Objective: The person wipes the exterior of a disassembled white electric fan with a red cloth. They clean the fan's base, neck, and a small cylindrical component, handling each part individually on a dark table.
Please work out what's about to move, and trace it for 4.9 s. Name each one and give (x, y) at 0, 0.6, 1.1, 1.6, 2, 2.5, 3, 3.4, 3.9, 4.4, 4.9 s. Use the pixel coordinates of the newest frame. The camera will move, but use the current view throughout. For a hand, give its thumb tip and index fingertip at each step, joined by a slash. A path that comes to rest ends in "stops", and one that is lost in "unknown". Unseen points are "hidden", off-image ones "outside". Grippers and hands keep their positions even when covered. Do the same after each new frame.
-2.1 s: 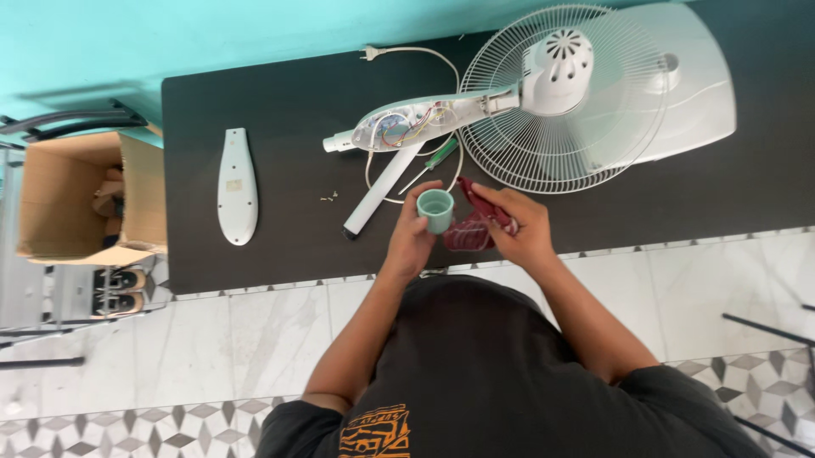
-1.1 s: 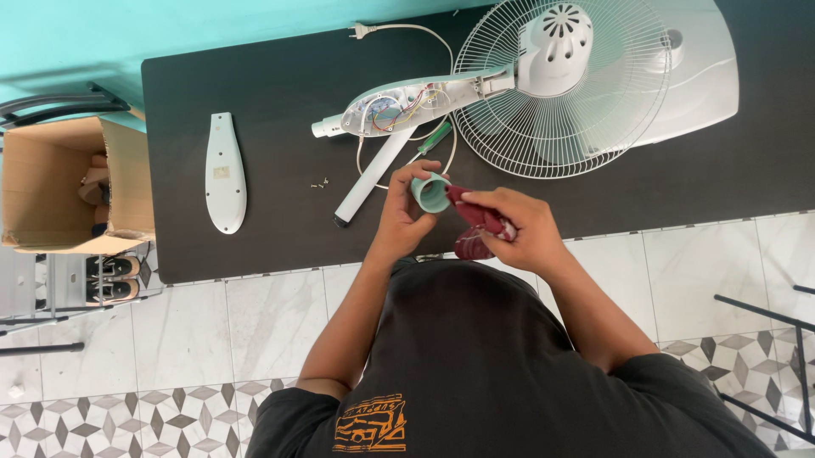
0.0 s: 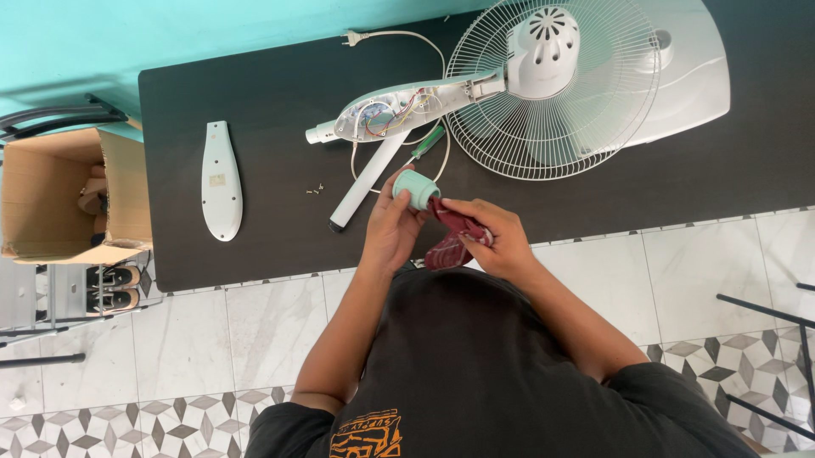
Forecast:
mint green cylindrical plastic collar: (415, 190) (432, 189) (436, 202) (433, 208) (439, 209) (445, 211) (447, 209) (445, 211) (449, 214) stops
left hand: (403, 191)/(409, 167) (433, 199)/(420, 164) (444, 221)/(434, 184) (432, 211)/(433, 190) (432, 220)/(429, 186) (437, 231)/(434, 191) (438, 231)/(436, 188) (440, 234)/(438, 189) (449, 238)/(443, 192) stops
right hand: (461, 236)/(447, 201) (446, 216)/(441, 189) (453, 213)/(451, 198) (456, 227)/(451, 210) (457, 220)/(458, 211) (465, 218)/(464, 210) stops

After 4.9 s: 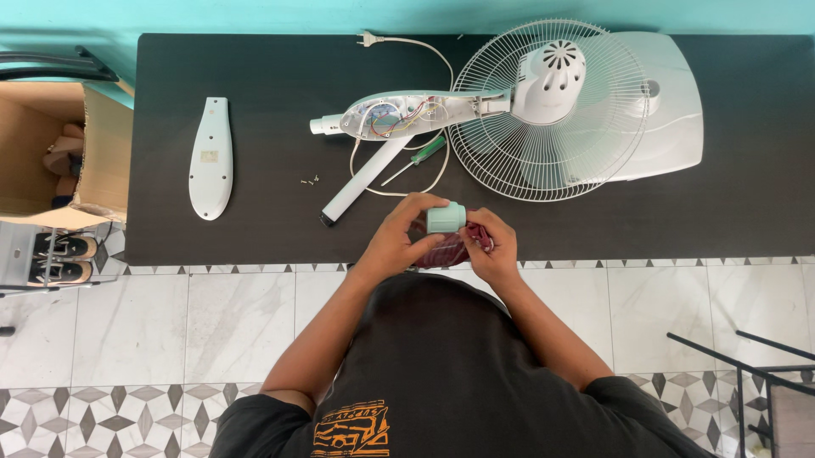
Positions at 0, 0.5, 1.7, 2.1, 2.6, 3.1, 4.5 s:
mint green cylindrical plastic collar: (446, 219) (446, 219) (426, 220) (425, 220) (420, 216) (425, 209) (405, 210)
dark red cloth: (456, 246) (457, 246) (454, 234) (452, 231) (446, 227) (436, 224) (427, 222)
left hand: (443, 240)/(444, 200) (444, 241)/(442, 200) (438, 238)/(430, 200) (436, 238)/(429, 200) (435, 235)/(428, 196) (428, 226)/(425, 190) (417, 228)/(413, 190)
right hand: (460, 229)/(461, 219) (461, 228)/(462, 219) (441, 253)/(449, 208) (457, 241)/(446, 203) (452, 237)/(441, 200) (441, 234)/(423, 200) (433, 234)/(422, 195)

